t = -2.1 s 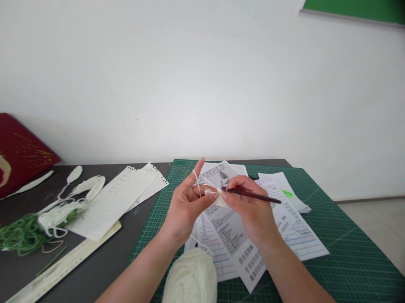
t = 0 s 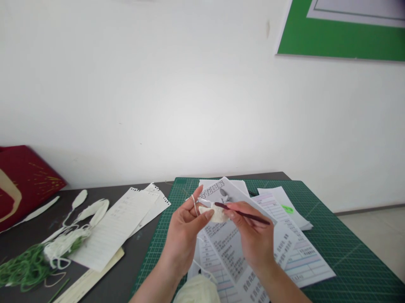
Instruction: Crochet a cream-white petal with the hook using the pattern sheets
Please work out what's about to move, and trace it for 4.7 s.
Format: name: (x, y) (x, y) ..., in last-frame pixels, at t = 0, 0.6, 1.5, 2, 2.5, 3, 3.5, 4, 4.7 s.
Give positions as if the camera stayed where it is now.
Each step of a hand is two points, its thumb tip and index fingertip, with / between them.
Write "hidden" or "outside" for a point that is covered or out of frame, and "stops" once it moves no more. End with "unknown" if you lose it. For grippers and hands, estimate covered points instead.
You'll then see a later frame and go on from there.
dark red crochet hook: (239, 213) (241, 202) (257, 205) (244, 246) (229, 242) (232, 231) (231, 239) (235, 241) (264, 224)
cream-white crocheted petal: (216, 215) (223, 230) (223, 237) (215, 226) (206, 213) (206, 210) (210, 208) (208, 209) (219, 237)
left hand: (213, 207)/(202, 185) (223, 221)/(219, 192) (226, 228)/(220, 196) (218, 217)/(207, 192) (206, 207)/(194, 187) (208, 208)/(201, 192) (207, 207)/(200, 185) (207, 206)/(183, 178) (217, 233)/(210, 189)
right hand: (230, 213)/(230, 207) (244, 194)/(238, 203) (259, 204)/(249, 210) (235, 242)/(224, 242) (226, 240)/(213, 235) (228, 230)/(216, 225) (230, 241)/(213, 232) (230, 241)/(216, 229) (255, 225)/(245, 227)

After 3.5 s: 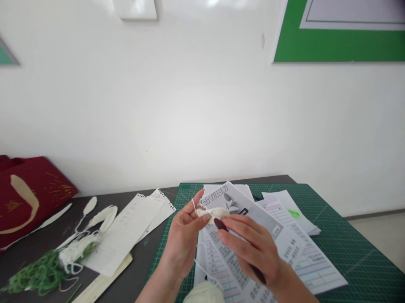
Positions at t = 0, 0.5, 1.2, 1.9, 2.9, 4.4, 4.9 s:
dark red crochet hook: (235, 244) (239, 246) (267, 228) (264, 224) (249, 212) (246, 213) (253, 213)
cream-white crocheted petal: (214, 214) (213, 215) (224, 242) (225, 252) (225, 232) (221, 242) (222, 244)
left hand: (211, 213)/(204, 190) (211, 212)/(187, 184) (222, 238)/(214, 195) (223, 248)/(221, 200) (219, 227)/(211, 192) (223, 237)/(212, 193) (224, 238)/(216, 194)
right hand: (235, 246)/(217, 237) (235, 246)/(220, 233) (258, 230)/(249, 232) (260, 224)/(251, 227) (246, 206)/(242, 211) (249, 204)/(244, 212) (254, 206)/(248, 213)

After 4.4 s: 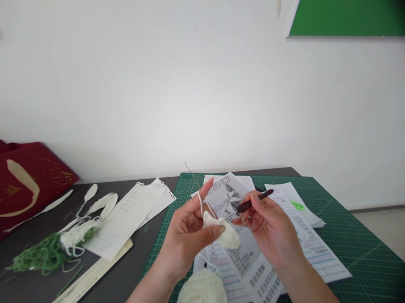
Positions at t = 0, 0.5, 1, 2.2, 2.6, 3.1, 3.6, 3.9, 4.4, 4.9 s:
dark red crochet hook: (251, 203) (258, 203) (261, 205) (242, 207) (240, 208) (245, 208) (243, 207) (236, 207) (237, 209) (238, 212)
cream-white crocheted petal: (223, 232) (224, 234) (223, 235) (223, 224) (223, 222) (225, 236) (217, 223) (222, 224) (219, 221) (217, 220)
left hand: (225, 227)/(214, 181) (227, 228)/(219, 183) (227, 229)/(223, 185) (219, 221)/(203, 182) (215, 219)/(197, 183) (218, 220)/(214, 188) (218, 219)/(215, 186) (218, 213)/(192, 174) (211, 213)/(185, 179) (210, 216)/(190, 185)
right hand: (253, 194)/(248, 202) (259, 196)/(252, 203) (263, 197)/(255, 205) (246, 200)/(241, 201) (243, 200)/(238, 202) (250, 201)/(242, 205) (244, 200)/(238, 206) (239, 200)/(236, 201) (239, 205)/(236, 203) (239, 209)/(233, 205)

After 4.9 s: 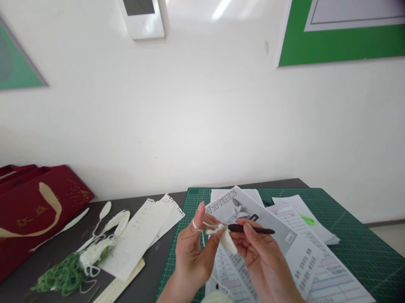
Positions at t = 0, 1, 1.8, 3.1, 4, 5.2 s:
dark red crochet hook: (246, 229) (258, 259) (265, 254) (250, 229) (262, 253) (263, 234)
cream-white crocheted petal: (225, 238) (223, 254) (215, 254) (228, 247) (225, 249) (228, 241)
left hand: (219, 234)/(200, 206) (221, 243)/(206, 193) (213, 244)/(199, 194) (226, 241)/(215, 206) (223, 240)/(214, 197) (230, 236)/(213, 202)
right hand: (246, 226)/(241, 222) (250, 258)/(245, 252) (260, 258)/(258, 246) (253, 225)/(244, 222) (252, 254)/(246, 247) (255, 233)/(251, 226)

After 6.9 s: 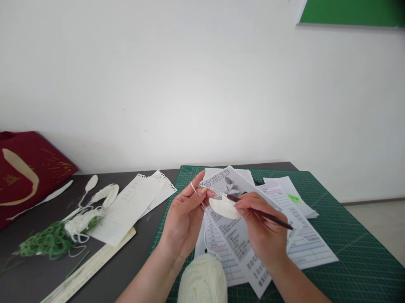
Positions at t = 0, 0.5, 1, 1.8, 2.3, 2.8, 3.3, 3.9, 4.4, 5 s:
dark red crochet hook: (256, 210) (255, 213) (262, 206) (265, 202) (269, 200) (270, 197) (270, 207) (260, 194) (257, 192) (255, 192)
cream-white crocheted petal: (225, 207) (224, 212) (232, 209) (239, 215) (246, 210) (247, 207) (240, 202) (236, 197) stops
left hand: (206, 190)/(205, 174) (205, 193)/(202, 170) (197, 182)/(206, 185) (199, 183)/(203, 180) (193, 160)/(197, 158) (226, 181)/(204, 208) (239, 194)/(238, 169) (233, 190)/(221, 164) (233, 194)/(222, 165) (230, 195)/(219, 166)
right hand: (240, 207)/(237, 209) (238, 208)/(238, 211) (247, 205)/(251, 207) (252, 207)/(253, 204) (260, 202)/(261, 199) (260, 200)/(262, 196) (250, 200)/(250, 202) (249, 192)/(247, 185) stops

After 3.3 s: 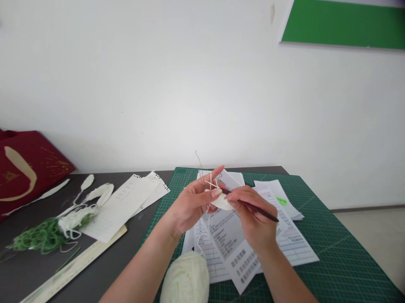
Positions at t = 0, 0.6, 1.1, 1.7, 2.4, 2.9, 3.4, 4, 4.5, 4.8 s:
dark red crochet hook: (247, 205) (242, 194) (240, 192) (237, 192) (236, 192) (238, 192) (235, 202) (234, 190) (240, 190) (243, 189)
cream-white crocheted petal: (222, 200) (220, 196) (219, 197) (218, 198) (216, 202) (214, 202) (213, 201) (215, 211) (215, 216) (215, 217)
left hand: (221, 193)/(224, 171) (217, 190)/(209, 166) (217, 193)/(210, 167) (215, 194)/(206, 168) (214, 195)/(204, 167) (214, 197)/(203, 168) (215, 195)/(208, 175) (218, 206)/(213, 179) (219, 210)/(214, 183) (218, 210)/(214, 183)
right hand: (232, 199)/(230, 200) (232, 192)/(231, 186) (230, 190)/(231, 184) (230, 191)/(231, 185) (230, 190)/(229, 186) (230, 192)/(228, 188) (224, 200)/(223, 195) (235, 185)/(230, 191) (241, 185)/(235, 192) (241, 187)/(235, 193)

